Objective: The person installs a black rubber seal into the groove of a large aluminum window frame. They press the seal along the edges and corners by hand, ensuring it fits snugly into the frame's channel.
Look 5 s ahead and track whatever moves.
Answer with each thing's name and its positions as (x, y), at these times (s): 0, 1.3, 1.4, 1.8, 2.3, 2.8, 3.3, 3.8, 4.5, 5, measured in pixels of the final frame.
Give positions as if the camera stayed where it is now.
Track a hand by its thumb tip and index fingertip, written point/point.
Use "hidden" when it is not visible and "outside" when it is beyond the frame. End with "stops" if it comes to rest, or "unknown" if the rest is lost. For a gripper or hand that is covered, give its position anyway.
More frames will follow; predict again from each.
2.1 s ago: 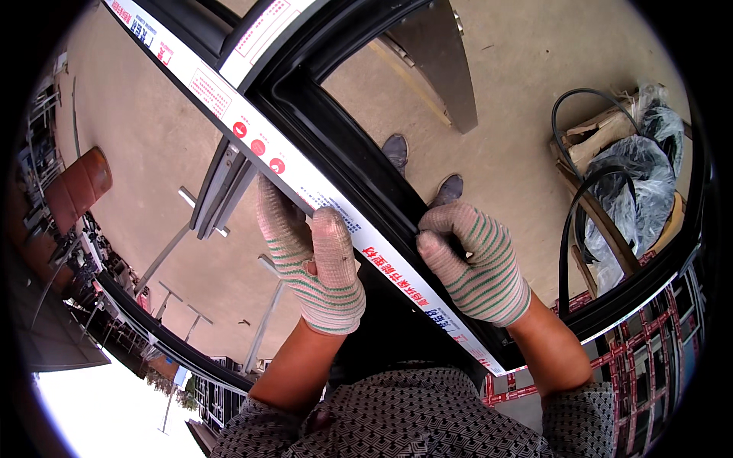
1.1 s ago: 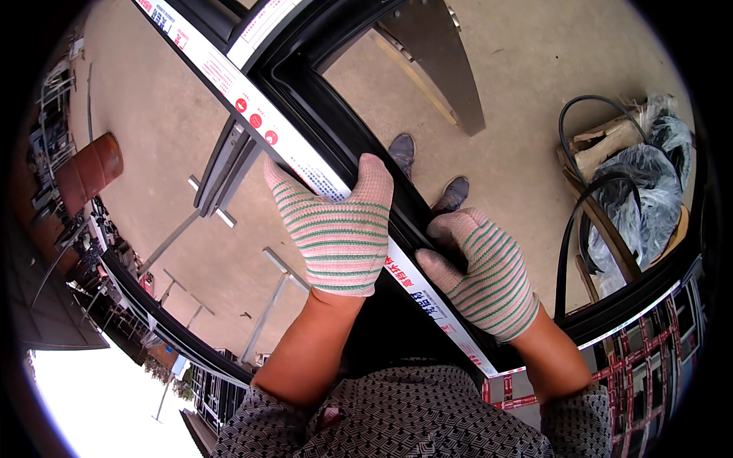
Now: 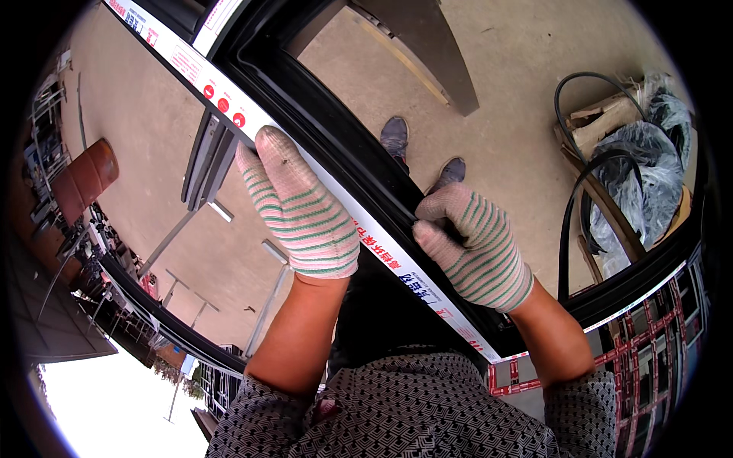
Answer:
black rubber seal strip: (403, 213) (408, 202) (409, 203) (400, 206) (390, 197) (415, 198) (385, 164) (396, 187) (396, 200) (397, 201)
left hand: (284, 139)/(270, 127) (385, 156)/(271, 142) (383, 157)/(272, 143) (366, 153)/(272, 144) (350, 133)/(277, 132) (187, 67)/(185, 47) (235, 69)/(266, 48) (266, 67)/(300, 49) (276, 62)/(313, 53) (273, 61)/(309, 55)
right hand: (418, 230)/(425, 220) (412, 226)/(416, 216) (411, 225)/(415, 216) (406, 221)/(410, 212) (408, 210)/(411, 202) (441, 217)/(446, 215) (444, 216)/(452, 211) (436, 227)/(447, 227) (416, 229)/(431, 229) (417, 227)/(428, 225)

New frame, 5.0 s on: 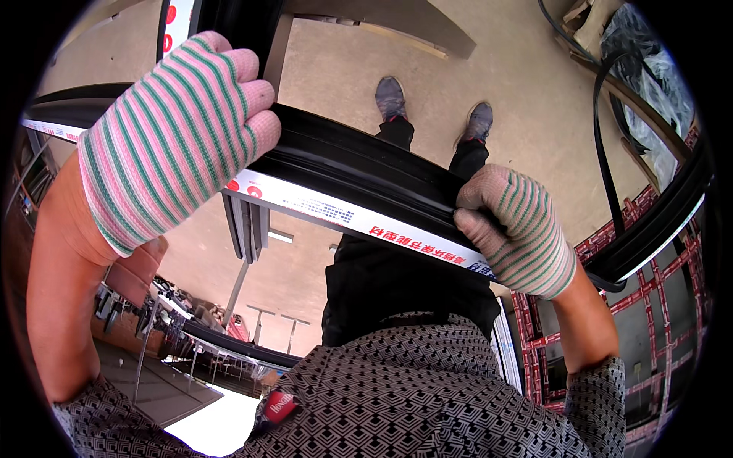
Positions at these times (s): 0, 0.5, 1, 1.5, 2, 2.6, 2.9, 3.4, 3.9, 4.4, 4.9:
black rubber seal strip: (429, 206) (432, 202) (431, 210) (430, 221) (427, 223) (416, 214) (420, 216) (450, 222) (442, 201) (563, 273) (559, 252)
left hand: (249, 124)/(280, 100) (237, 144)/(267, 115) (328, 239)/(346, 142) (325, 230)/(335, 150) (346, 216)/(353, 177) (376, 216)/(371, 192) (365, 217)/(375, 186) (358, 214)/(369, 176) (366, 205)/(360, 168) (370, 202)/(354, 160) (336, 178)/(315, 130)
right hand: (459, 215)/(469, 210) (455, 215)/(465, 209) (455, 221)/(462, 211) (451, 229)/(461, 221) (455, 238)/(460, 230) (415, 220)/(423, 211) (437, 226)/(441, 210) (474, 229)/(485, 225) (468, 212)/(476, 209) (455, 191)/(463, 187) (447, 176)/(453, 159)

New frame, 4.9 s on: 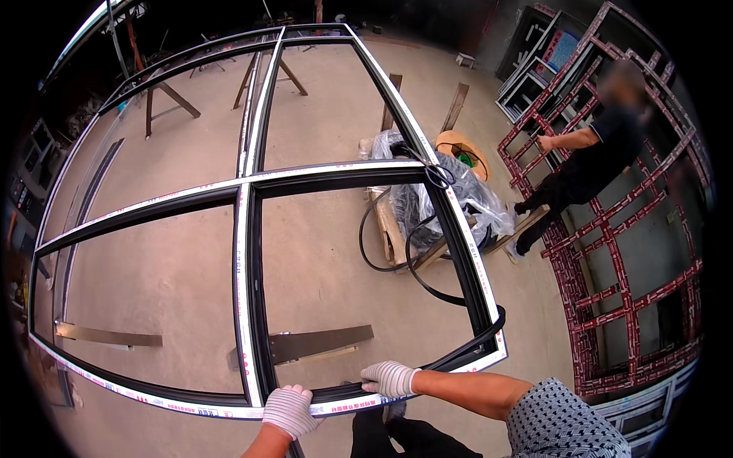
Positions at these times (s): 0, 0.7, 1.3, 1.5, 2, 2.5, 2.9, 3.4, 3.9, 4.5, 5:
black rubber seal strip: (449, 358) (356, 388) (357, 385) (357, 386) (357, 388) (356, 387) (356, 388) (356, 387) (358, 387) (441, 359) (442, 358)
left hand: (324, 417)/(304, 402) (325, 417)/(309, 399) (324, 415)/(305, 399) (319, 417)/(300, 400) (313, 418)/(296, 401) (302, 416)/(283, 399) (302, 416)/(283, 400) (300, 417)/(281, 400) (297, 421)/(288, 397) (359, 409)/(350, 392) (355, 410)/(343, 394)

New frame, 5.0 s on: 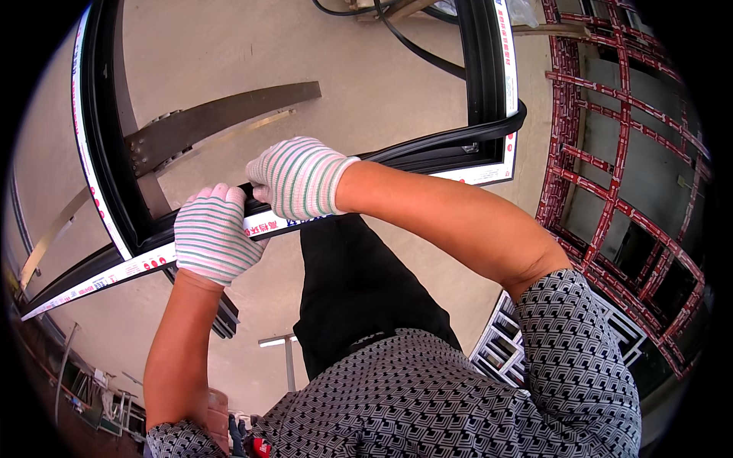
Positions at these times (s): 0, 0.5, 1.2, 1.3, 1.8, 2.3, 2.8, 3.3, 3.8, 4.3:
black rubber seal strip: (407, 148) (318, 171) (337, 165) (336, 165) (323, 171) (328, 172) (327, 172) (321, 172) stops
left hand: (262, 225)/(239, 204) (266, 226)/(240, 201) (260, 224)/(237, 200) (258, 227)/(235, 203) (262, 224)/(238, 201) (266, 226)/(242, 201) (267, 225)/(241, 201) (252, 227)/(226, 204) (238, 232)/(210, 212) (236, 232)/(213, 212)
right hand: (259, 193)/(272, 185) (340, 164)/(350, 159) (359, 157)/(370, 154) (356, 156)/(366, 155) (341, 177)/(371, 164) (361, 201)/(360, 164) (363, 200)/(362, 165) (361, 196)/(362, 166) (364, 197)/(365, 165) (366, 197)/(370, 168)

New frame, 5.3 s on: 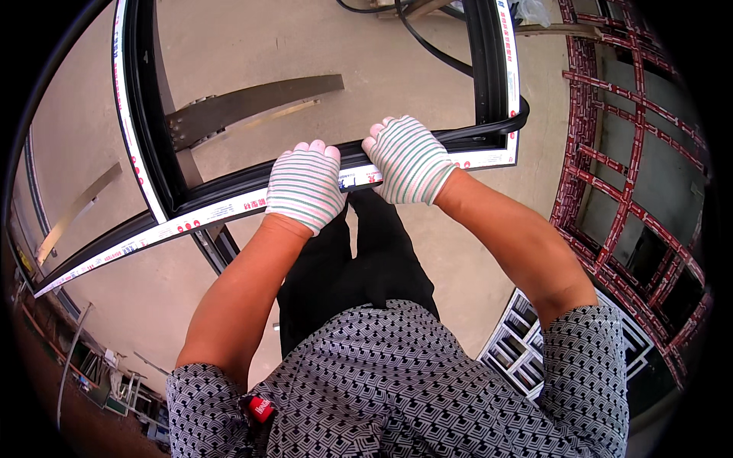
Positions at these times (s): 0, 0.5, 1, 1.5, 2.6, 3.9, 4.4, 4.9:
black rubber seal strip: (458, 134) (462, 131) (460, 132) (457, 128) (438, 138) (422, 142) (420, 142) (424, 147)
left hand: (339, 184)/(328, 163) (343, 183)/(336, 158) (338, 180)/(337, 163) (327, 178)/(323, 161) (339, 180)/(332, 164) (365, 182)/(352, 159) (358, 181)/(350, 158) (380, 181)/(370, 156)
right hand: (379, 179)/(380, 153) (377, 177)/(379, 155) (376, 181)/(376, 157) (381, 174)/(379, 152) (462, 136)/(464, 134) (445, 146)/(449, 142) (453, 147)/(446, 142) (452, 149)/(449, 144)

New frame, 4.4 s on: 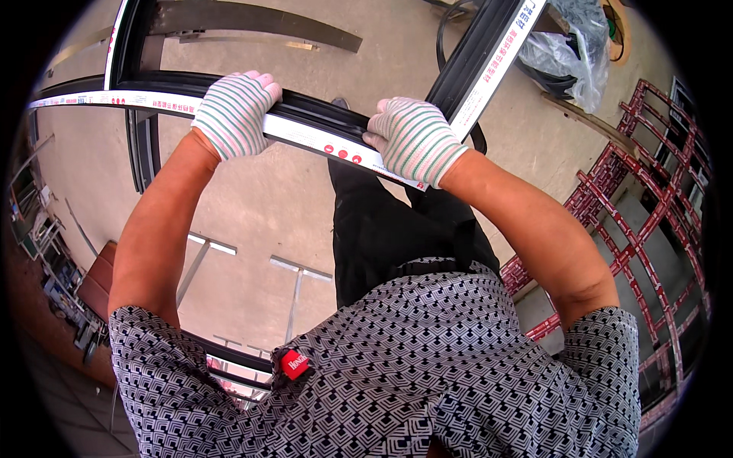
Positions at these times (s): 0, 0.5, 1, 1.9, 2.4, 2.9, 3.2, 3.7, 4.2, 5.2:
black rubber seal strip: (349, 120) (350, 127) (349, 128) (360, 132) (344, 134) (352, 137) (392, 145) (406, 146) (417, 150) (408, 177)
left hand: (269, 127)/(272, 101) (289, 138)/(293, 109) (299, 141)/(300, 113) (336, 155)/(330, 132) (324, 158)/(318, 138) (327, 153)/(320, 132) (326, 149)/(319, 126) (333, 149)/(331, 116) (348, 156)/(348, 117) (351, 191)/(326, 159)
right hand: (379, 143)/(379, 135) (375, 144)/(379, 139) (370, 140)/(378, 139) (369, 142)/(383, 143) (355, 141)/(372, 143) (373, 144)/(386, 130) (426, 156)/(439, 122) (486, 146)/(489, 134) (539, 128)/(539, 127) unknown

